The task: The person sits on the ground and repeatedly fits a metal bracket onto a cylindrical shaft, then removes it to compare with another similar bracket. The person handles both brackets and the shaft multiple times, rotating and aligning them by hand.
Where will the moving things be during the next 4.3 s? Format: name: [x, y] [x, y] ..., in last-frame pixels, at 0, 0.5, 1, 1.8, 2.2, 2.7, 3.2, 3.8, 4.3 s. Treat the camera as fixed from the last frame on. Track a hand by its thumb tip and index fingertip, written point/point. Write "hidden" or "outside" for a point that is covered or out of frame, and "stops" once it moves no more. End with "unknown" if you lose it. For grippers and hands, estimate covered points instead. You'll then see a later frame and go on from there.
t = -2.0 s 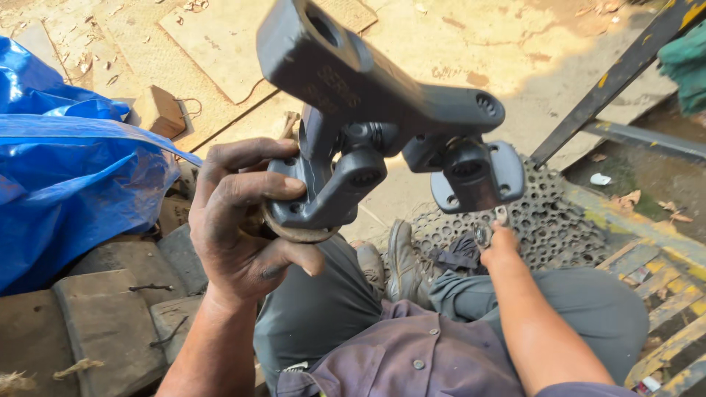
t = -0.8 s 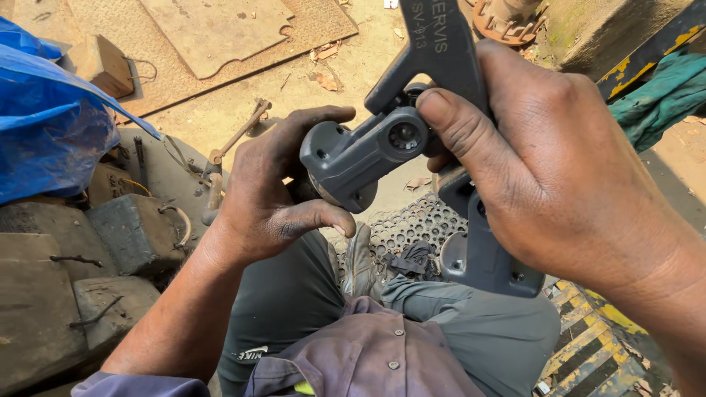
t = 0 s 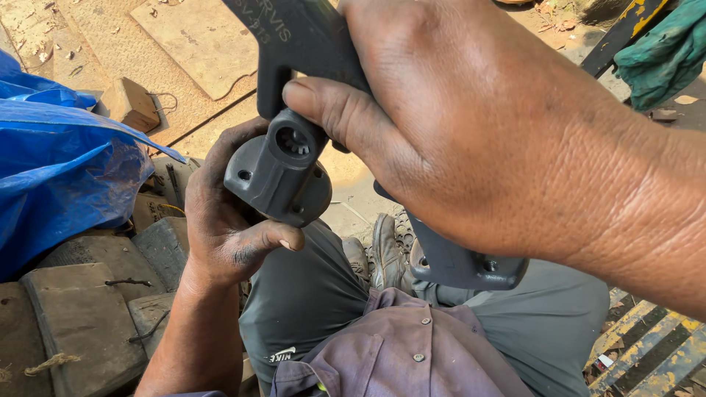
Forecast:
dark grey jointed metal bracket: [325, 110] [345, 111] [350, 116] [367, 100] [351, 111] [348, 120] [334, 128] [358, 134] [375, 117]
bent metal shaft with round flange: [242, 221] [260, 218] [188, 250] [182, 254] [197, 250] [193, 251] [195, 251] [196, 252] [205, 246]
left hand: [297, 253]/[270, 128] [307, 253]/[284, 142] [323, 246]/[279, 137] [259, 163]/[270, 161] [267, 152]/[284, 165] [262, 153]/[276, 164] [260, 153]/[277, 156] [262, 163]/[285, 162] [276, 156]/[291, 172]
right hand: [303, 112]/[325, 16] [347, 130]/[322, 16] [330, 117]/[344, 71] [335, 76]/[392, 48] [312, 95]/[377, 48] [304, 104]/[374, 59] [285, 110]/[357, 58] [334, 118]/[372, 80] [369, 90]/[376, 71]

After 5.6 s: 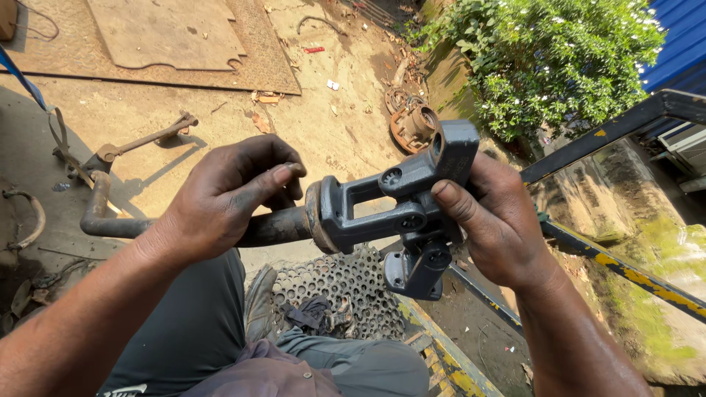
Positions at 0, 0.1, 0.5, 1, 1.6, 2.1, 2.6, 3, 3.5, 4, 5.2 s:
dark grey jointed metal bracket: [414, 204] [420, 205] [474, 172] [507, 132] [486, 116] [471, 102] [458, 112] [483, 165] [434, 224] [426, 218] [446, 209]
bent metal shaft with round flange: [132, 227] [137, 227] [185, 224] [255, 234] [255, 234] [255, 234] [255, 234] [255, 234] [167, 219] [142, 226] [186, 223]
left hand: [292, 172]/[301, 177] [280, 163]/[285, 171] [304, 184]/[319, 177] [398, 226]/[381, 148] [393, 100]/[385, 144] [376, 85]/[388, 144] [374, 101]/[394, 148] [409, 132]/[366, 195] [317, 315]/[323, 171] [336, 297]/[318, 210] [345, 290]/[335, 217]
right hand: [438, 187]/[423, 174] [442, 180]/[427, 173] [528, 149]/[488, 138] [564, 130]/[530, 112] [537, 138]/[537, 89] [525, 171]/[522, 102] [457, 190]/[508, 97] [538, 165]/[510, 140] [500, 226]/[473, 202] [493, 221]/[460, 194] [449, 246]/[461, 177]

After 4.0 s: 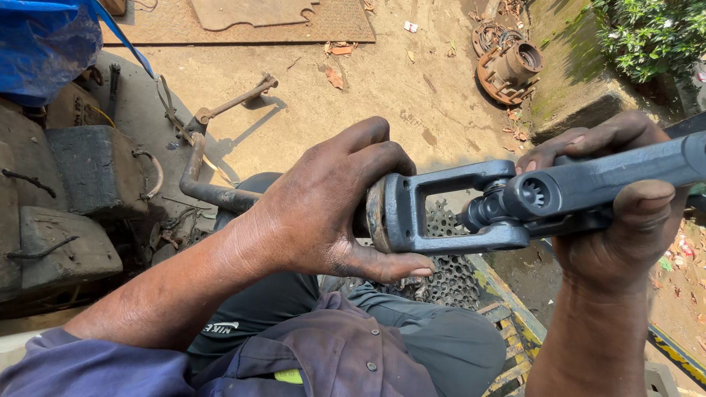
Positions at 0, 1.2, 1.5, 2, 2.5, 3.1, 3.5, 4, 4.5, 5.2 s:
dark grey jointed metal bracket: [541, 196] [567, 183] [539, 174] [531, 179] [511, 253] [480, 251] [464, 237] [456, 228] [448, 206] [440, 208]
bent metal shaft with round flange: [229, 198] [269, 194] [264, 195] [247, 208] [303, 280] [307, 262] stops
left hand: [419, 279]/[400, 181] [428, 271]/[419, 188] [433, 268]/[419, 181] [440, 257]/[411, 187] [393, 249]/[365, 256] [449, 284]/[451, 225] [446, 269]/[443, 241] [486, 218]/[465, 215] [482, 187]/[454, 191] [476, 186]/[447, 193]
right hand: [653, 207]/[590, 163] [565, 230]/[595, 141] [540, 240]/[555, 133] [513, 225]/[553, 145] [500, 261]/[536, 237] [449, 264]/[483, 244] [455, 255]/[471, 221] [444, 257]/[464, 233] [428, 228]/[444, 211] [425, 226]/[431, 205]

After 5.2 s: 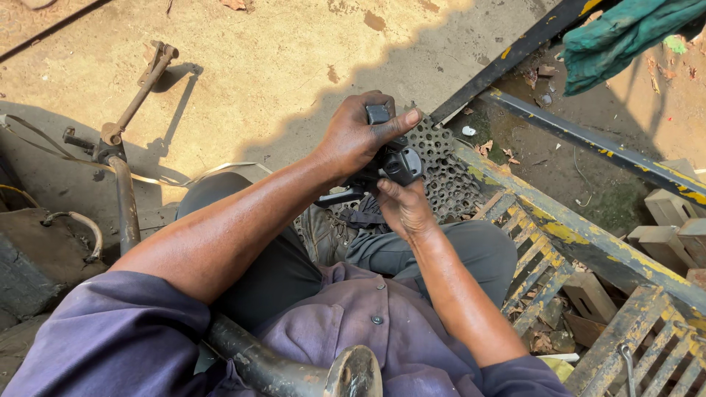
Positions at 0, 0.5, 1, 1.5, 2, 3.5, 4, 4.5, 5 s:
dark grey jointed metal bracket: [388, 154] [351, 150] [337, 204] [399, 254] [521, 280] [560, 266] [532, 270] [462, 203] [404, 219]
bent metal shaft with round flange: [232, 342] [232, 342] [232, 342] [232, 342] [201, 297] [223, 261] [234, 263] [269, 300] [269, 300]
left hand: [417, 117]/[389, 135] [379, 63]/[367, 103] [406, 154]/[375, 176] [310, 284]/[313, 236] outside/[371, 352] [410, 322]/[395, 253] [398, 337]/[397, 269] [356, 300]/[357, 261] [326, 156]/[310, 158]
right hand: [380, 182]/[381, 147] [353, 215]/[385, 177] [342, 250]/[339, 200] [388, 252]/[396, 232] [510, 321]/[493, 285] [544, 324]/[514, 291] [536, 294]/[501, 269] [462, 211]/[452, 195] [409, 221]/[397, 214]

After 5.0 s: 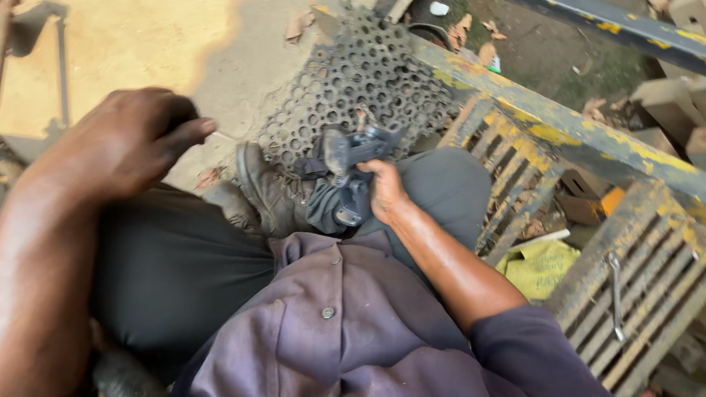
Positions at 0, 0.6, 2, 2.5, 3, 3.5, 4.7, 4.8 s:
dark grey jointed metal bracket: [355, 163] [331, 158] [346, 90] [380, 87] [374, 88] stops
bent metal shaft with round flange: [119, 373] [119, 373] [119, 373] [119, 373] [119, 373] [119, 373] [119, 373] [225, 370]
rusty worn jointed metal bracket: [367, 133] [367, 133] [367, 133] [367, 133] [367, 133] [363, 139] [370, 120] [379, 102]
left hand: [203, 129]/[188, 133] [216, 83]/[218, 91] [235, 140]/[234, 142] [241, 128]/[235, 129] [253, 127]/[246, 123] [264, 120]/[258, 120] [230, 301]/[233, 241] outside/[241, 313]
right hand: [362, 164]/[347, 158] [331, 167]/[327, 168] [354, 104]/[363, 94] [378, 100]/[390, 83] [374, 118]/[401, 111] [345, 123]/[367, 106] [361, 97]/[378, 92] [383, 64]/[398, 72]

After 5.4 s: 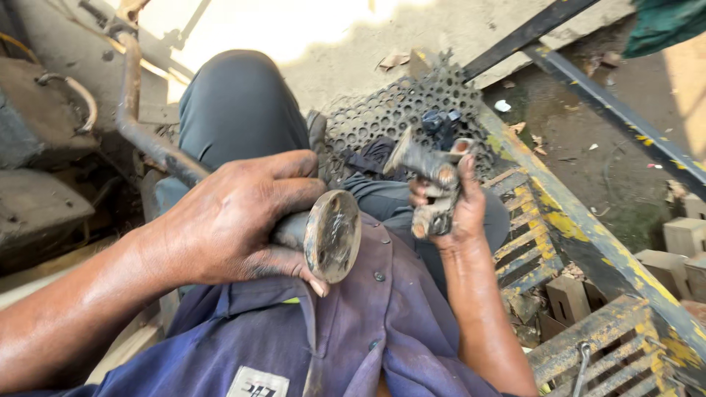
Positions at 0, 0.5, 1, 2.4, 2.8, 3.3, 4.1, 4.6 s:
bent metal shaft with round flange: [176, 163] [151, 161] [150, 157] [157, 165] [179, 171] [148, 165] [137, 163] [152, 158]
rusty worn jointed metal bracket: [436, 182] [455, 211] [464, 275] [418, 243] [408, 257] [438, 262] [458, 279] [502, 243]
left hand: [317, 293]/[322, 208] [309, 315]/[317, 208] [307, 327]/[355, 203] [314, 312]/[356, 196] [310, 295]/[344, 195] [318, 303]/[348, 185] [323, 308]/[344, 195] [286, 221]/[280, 200]
right hand: [479, 158]/[444, 154] [511, 176]/[450, 177] [500, 265]/[476, 233] [456, 259]/[453, 204] [432, 222]/[411, 207] [479, 210]/[448, 210] [520, 244]/[508, 219] [563, 204]/[517, 219]

